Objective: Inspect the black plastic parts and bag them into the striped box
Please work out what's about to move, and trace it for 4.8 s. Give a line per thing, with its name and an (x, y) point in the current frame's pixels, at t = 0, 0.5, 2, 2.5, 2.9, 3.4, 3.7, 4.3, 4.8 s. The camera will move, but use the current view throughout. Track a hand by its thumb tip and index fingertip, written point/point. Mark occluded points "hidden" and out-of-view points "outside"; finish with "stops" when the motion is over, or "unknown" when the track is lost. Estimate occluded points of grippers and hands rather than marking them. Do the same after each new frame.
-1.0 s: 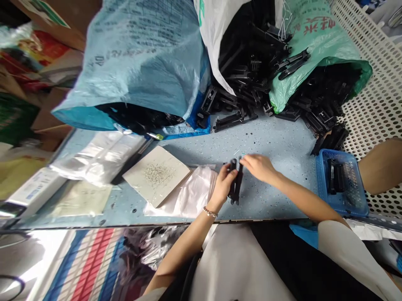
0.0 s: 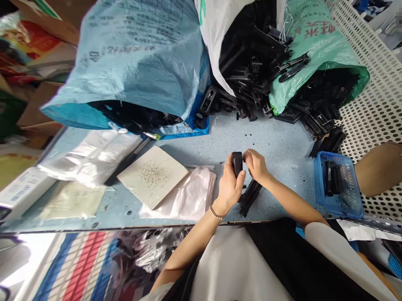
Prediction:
black plastic clamp part: (251, 197) (251, 197) (251, 197) (251, 197) (251, 197) (251, 197) (251, 197) (252, 196) (268, 179)
black plastic clamp part: (237, 165) (230, 194) (243, 194) (238, 197) (237, 201) (236, 205) (239, 201) (233, 188) (255, 194)
left hand: (244, 170)/(232, 155) (239, 174)/(243, 177) (246, 186)/(235, 161) (243, 184)/(233, 161) (240, 181)/(234, 161) (238, 177)/(236, 164) (242, 178)/(236, 162) (234, 170)/(232, 166) (248, 185)/(246, 171)
right hand: (243, 151)/(242, 161) (238, 181)/(248, 177) (247, 169)/(254, 184) (247, 166)/(247, 179) (246, 168)/(246, 181) (245, 174)/(248, 176) (248, 163)/(247, 176) (253, 192)/(259, 201) (254, 123)/(258, 119)

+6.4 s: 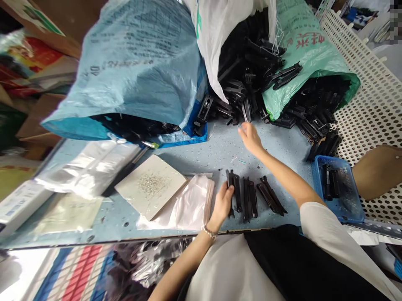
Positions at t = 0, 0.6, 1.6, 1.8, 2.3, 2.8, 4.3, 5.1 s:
black plastic clamp part: (233, 191) (245, 197) stops
black plastic clamp part: (246, 111) (231, 162) (229, 181) (226, 179) (222, 176) (230, 198) (231, 192) (231, 192)
black plastic clamp part: hidden (260, 112) (260, 112) (260, 112) (260, 112) (260, 110) (226, 206) (214, 274)
left hand: (233, 186)/(234, 183) (237, 160)/(234, 157) (235, 189)/(229, 176) (230, 169)/(234, 172) (227, 181)/(229, 176) (229, 187)/(225, 180) (233, 190)/(233, 192) (228, 213)/(239, 228)
right hand: (239, 130)/(239, 129) (240, 175)/(242, 170) (232, 195)/(239, 209) (229, 203)/(239, 203) (228, 203)/(235, 205) (250, 126)/(251, 122) (232, 218)/(236, 221) (242, 223)/(228, 215)

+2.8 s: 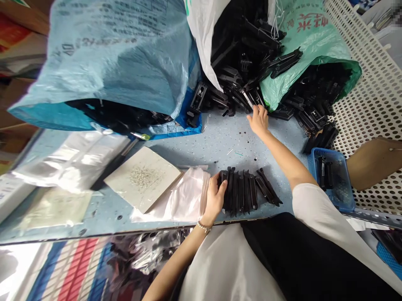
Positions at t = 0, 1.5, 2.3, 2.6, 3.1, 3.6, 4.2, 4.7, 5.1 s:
black plastic clamp part: (257, 100) (221, 198) (209, 264) (199, 236) (208, 204) (198, 199) (196, 228) (196, 231) (198, 237)
left hand: (225, 179)/(221, 172) (229, 182)/(229, 185) (225, 205)/(235, 219) (195, 203)/(211, 206) (186, 196)/(191, 197) (186, 196)/(187, 196) unknown
right hand: (247, 117)/(248, 112) (228, 210)/(232, 212) (238, 214)/(224, 206) (229, 203)/(223, 194) (231, 203)/(230, 191) (223, 197)/(223, 190) (220, 195)/(226, 191) (222, 191)/(227, 203) (220, 206)/(235, 198)

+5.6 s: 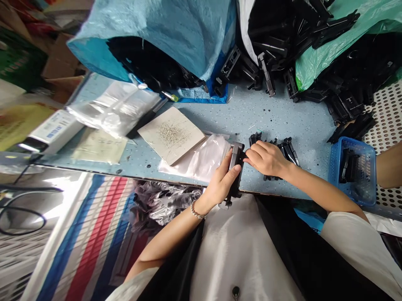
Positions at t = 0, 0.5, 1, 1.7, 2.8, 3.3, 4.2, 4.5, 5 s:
black plastic clamp part: (255, 140) (255, 140) (255, 140) (255, 140) (255, 140) (255, 140) (236, 133) (221, 138) (220, 170)
black plastic clamp part: (234, 172) (232, 172) (245, 149) (221, 137) (225, 165) (145, 221) hidden hidden hidden
small clear plastic bag: hidden hidden (213, 154) (208, 160) (206, 156) (160, 206) hidden hidden hidden
left hand: (238, 167)/(233, 147) (235, 164)/(232, 148) (221, 160)/(218, 159) (207, 155)/(207, 160) (208, 180)/(216, 160) (153, 219)/(164, 202) (209, 156)/(210, 158) (193, 159)/(201, 158) (208, 173)/(220, 157)
right hand: (240, 162)/(252, 160) (240, 158)/(250, 159) (245, 163)/(241, 164) (225, 147)/(219, 150) (235, 162)/(224, 177) (242, 165)/(227, 163) (238, 147)/(235, 150) (220, 148)/(220, 150) (227, 174)/(227, 180)

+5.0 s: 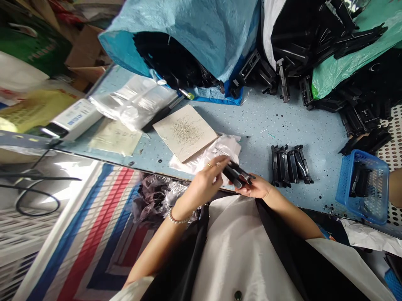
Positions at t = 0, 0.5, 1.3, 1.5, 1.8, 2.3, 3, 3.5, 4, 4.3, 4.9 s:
black plastic clamp part: (293, 166) (293, 166) (293, 166) (293, 166) (293, 166) (293, 166) (293, 166) (293, 166) (293, 166) (284, 166) (253, 148)
black plastic clamp part: (280, 166) (280, 166) (280, 166) (280, 166) (280, 166) (280, 166) (289, 167) (280, 168) (172, 205) hidden hidden
black plastic clamp part: (234, 173) (184, 214) hidden hidden hidden hidden hidden hidden hidden hidden hidden
small clear plastic bag: (220, 157) (186, 201) hidden hidden hidden hidden hidden hidden hidden hidden hidden
small clear plastic bag: hidden (221, 158) (228, 158) (231, 158) (251, 157) (255, 160) (265, 161) (275, 162) (173, 208) hidden hidden
left hand: (220, 174)/(234, 160) (188, 215)/(197, 198) (227, 161)/(224, 160) (231, 160)/(229, 162) (237, 161)/(230, 161) (250, 158)/(248, 158) (255, 160)/(262, 153) (270, 187)/(287, 173) (174, 208)/(177, 203) (194, 182)/(191, 189) (220, 159)/(217, 162)
right hand: (238, 178)/(237, 183) (238, 171)/(241, 165) (239, 160)/(247, 155) (239, 159)/(246, 153) (260, 156)/(263, 152) (263, 155)/(264, 152) (290, 177)/(291, 179) (276, 176)/(278, 182) (294, 174)/(297, 173) (287, 176)/(288, 174) (252, 161)/(251, 162)

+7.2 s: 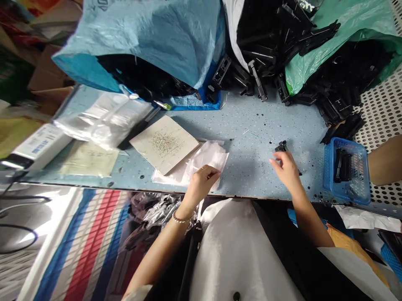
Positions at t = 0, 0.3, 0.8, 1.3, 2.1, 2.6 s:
black plastic clamp part: (283, 149) (283, 149) (278, 160) (278, 169) (250, 164) hidden
small clear plastic bag: (212, 160) (222, 168) (237, 171) (244, 171) (242, 158) hidden
left hand: (221, 174)/(220, 177) (229, 173)/(220, 176) (229, 166)/(237, 164) (236, 173)/(245, 162) (255, 196)/(263, 176) (184, 220)/(181, 218)
right hand: (270, 160)/(271, 156) (233, 168)/(235, 173) (271, 165)/(273, 165) (275, 177)/(271, 176) (252, 176)/(254, 178) (223, 192)/(221, 194)

